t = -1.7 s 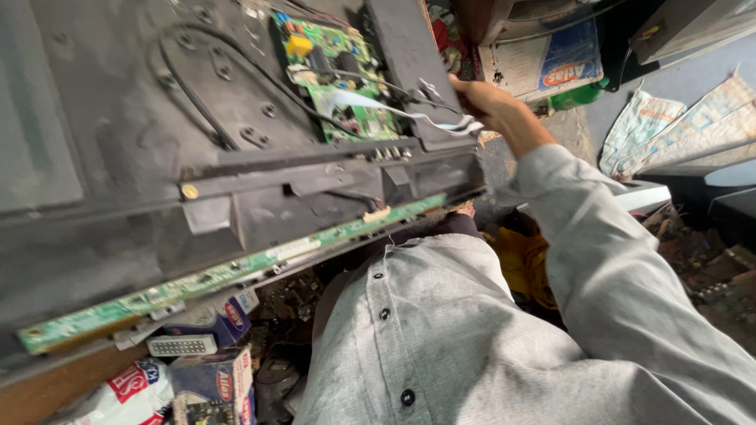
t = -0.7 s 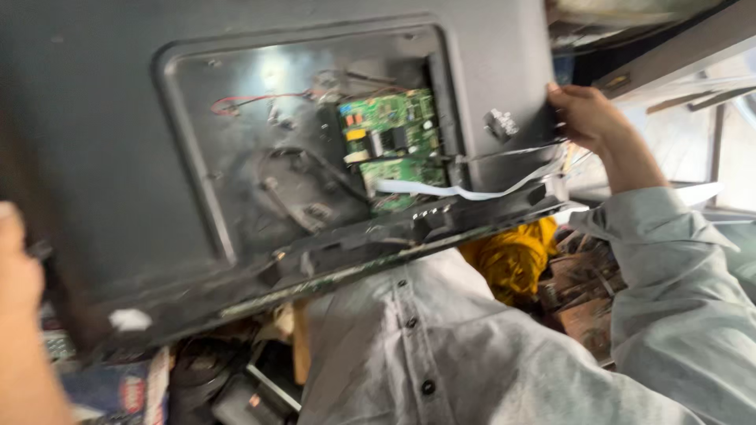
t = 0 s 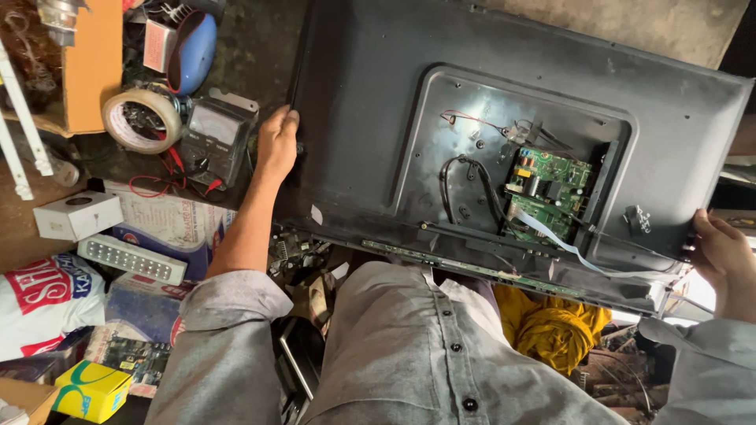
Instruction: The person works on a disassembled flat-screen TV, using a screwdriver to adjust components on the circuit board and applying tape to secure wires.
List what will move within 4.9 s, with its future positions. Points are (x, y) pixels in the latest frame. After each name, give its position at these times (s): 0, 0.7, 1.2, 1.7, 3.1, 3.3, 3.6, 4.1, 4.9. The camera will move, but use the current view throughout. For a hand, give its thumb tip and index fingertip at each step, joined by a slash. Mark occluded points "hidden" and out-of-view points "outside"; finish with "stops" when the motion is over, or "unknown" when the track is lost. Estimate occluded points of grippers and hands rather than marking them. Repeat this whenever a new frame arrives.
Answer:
flat-screen TV with exposed circuit board: (502, 153) (489, 154) (454, 149) (446, 149) (471, 168) (471, 169) (471, 181) (473, 149) (473, 149)
left hand: (293, 111)/(299, 103) (304, 110)/(302, 105) (309, 110)/(309, 111) (309, 111)/(304, 120) (298, 186)/(300, 188) (296, 193)/(297, 196) (294, 205)/(293, 210) (338, 268)/(324, 279) (372, 283)/(363, 285)
right hand: (700, 204)/(684, 204) (718, 222)/(704, 221) (702, 209)/(680, 213) (684, 195)/(672, 205) (660, 277)/(658, 276) (666, 276)/(662, 276) (657, 285)/(654, 286) (551, 324)/(545, 323) (440, 317)/(443, 313)

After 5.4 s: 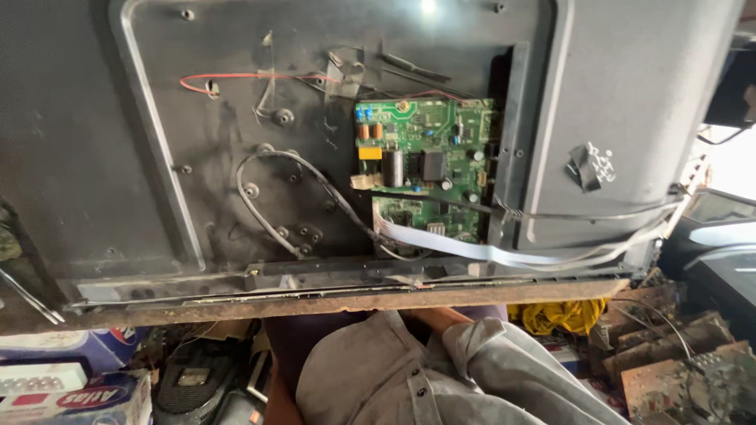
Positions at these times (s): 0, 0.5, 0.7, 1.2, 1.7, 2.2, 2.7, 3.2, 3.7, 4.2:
left hand: (291, 301)/(287, 305) (269, 342)/(257, 339) (280, 403)/(275, 403) (255, 328)/(239, 354) outside outside outside (322, 406)/(328, 405) (318, 345)/(310, 354) (320, 344)/(312, 353)
right hand: (385, 289)/(393, 283) (469, 303)/(481, 304) (475, 363)/(480, 363) (432, 356)/(453, 393) outside outside/(717, 418) outside/(738, 328) unknown

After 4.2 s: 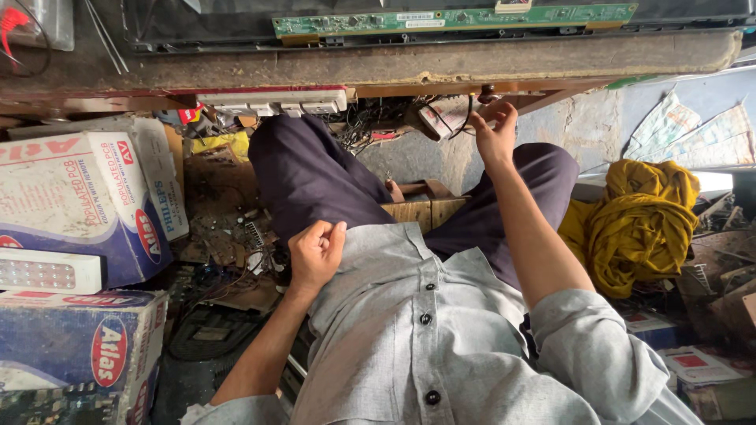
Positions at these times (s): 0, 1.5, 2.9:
left hand: (343, 224)/(333, 239) (334, 203)/(329, 215) (22, 131)/(9, 133)
right hand: (473, 114)/(500, 102) (192, 157)/(206, 133) (175, 124)/(193, 118)

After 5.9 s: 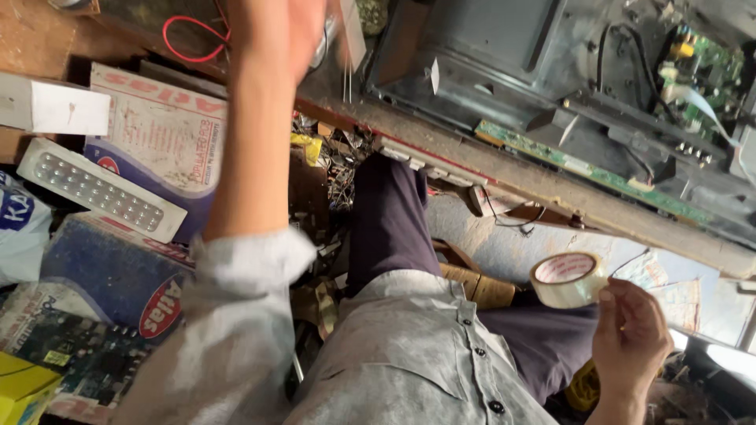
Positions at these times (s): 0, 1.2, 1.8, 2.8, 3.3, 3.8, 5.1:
roll of clear tape: (568, 280) (624, 410) (541, 365) (552, 341) (553, 322) (545, 317) (560, 342)
flat blade cutter with gray handle: (350, 33) (549, 255) (498, 375) (539, 346) (540, 325) (530, 315) (538, 350)
wooden drawer full of tools: (567, 220) (568, 241) (579, 279) stops
left hand: outside (531, 258)/(563, 234) (511, 395)/(520, 370) (562, 365)/(548, 356) (560, 343)/(557, 335) (548, 334)/(544, 326) (561, 371)/(553, 362)
right hand: (610, 290)/(614, 287) outside/(662, 424) (571, 339)/(570, 334) (625, 280)/(621, 279) (612, 247)/(616, 252) (627, 266)/(630, 268) (605, 281)/(605, 284)

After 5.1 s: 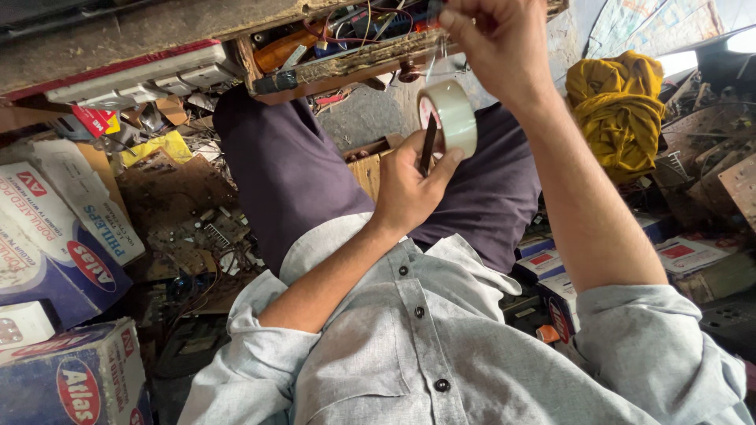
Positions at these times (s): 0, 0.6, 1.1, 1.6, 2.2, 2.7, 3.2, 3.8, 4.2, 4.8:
roll of clear tape: (448, 120) (449, 66) (446, 57) (445, 69) (443, 71) (432, 71) (429, 76) (418, 73) (411, 71) (405, 77)
flat blade cutter with gray handle: (428, 146) (423, 91) (417, 69) (418, 90) (422, 126) (534, 121) outside outside outside hidden
left hand: (459, 149)/(452, 145) (459, 89)/(454, 83) (455, 72)/(454, 69) (452, 93)/(447, 92) (447, 94)/(437, 105) (422, 31)/(409, 88) (416, 25)/(407, 62) (403, 22)/(401, 32) (398, 19)/(399, 33) (391, 24)/(394, 35)

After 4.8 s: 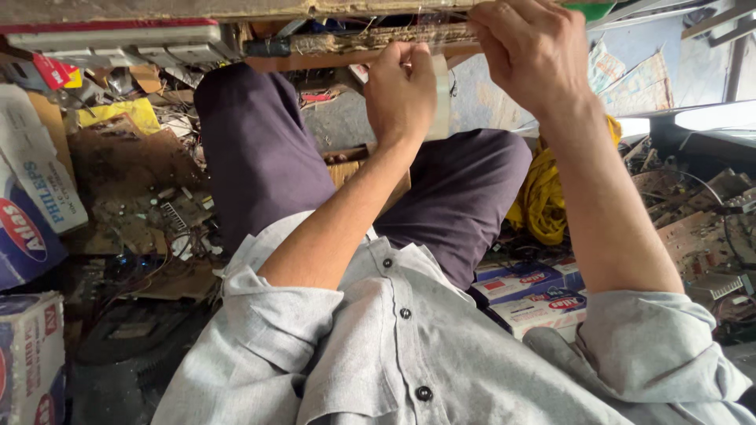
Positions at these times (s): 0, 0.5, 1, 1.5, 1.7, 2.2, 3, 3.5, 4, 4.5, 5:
roll of clear tape: (426, 98) (423, 98) (419, 105) (391, 162) (336, 185) (314, 124) (338, 48) (346, 62) stops
flat blade cutter with gray handle: hidden hidden hidden (493, 68) (460, 97) (468, 93) (480, 86) stops
wooden drawer full of tools: (384, 33) (384, 33) (384, 33) (384, 33) (418, 46) (427, 82) (428, 69) stops
short strip of clear tape: hidden hidden hidden (453, 23) (453, 23) outside outside (564, 21) (590, 160) stops
left hand: (423, 42)/(422, 54) (416, 45)/(416, 60) (415, 47)/(413, 57) (404, 130)/(395, 122) (353, 166)/(341, 150) (359, 153)/(345, 116) (350, 86)/(378, 58) outside outside outside outside
right hand: (490, 14)/(483, 18) (522, 4)/(487, 3) (504, 8)/(493, 8) (495, 78)/(497, 66) (467, 108)/(459, 90) (494, 158)/(489, 150) outside (598, 20)/(631, 2) (604, 168)/(624, 164) (605, 170)/(623, 165) (608, 161)/(623, 155)

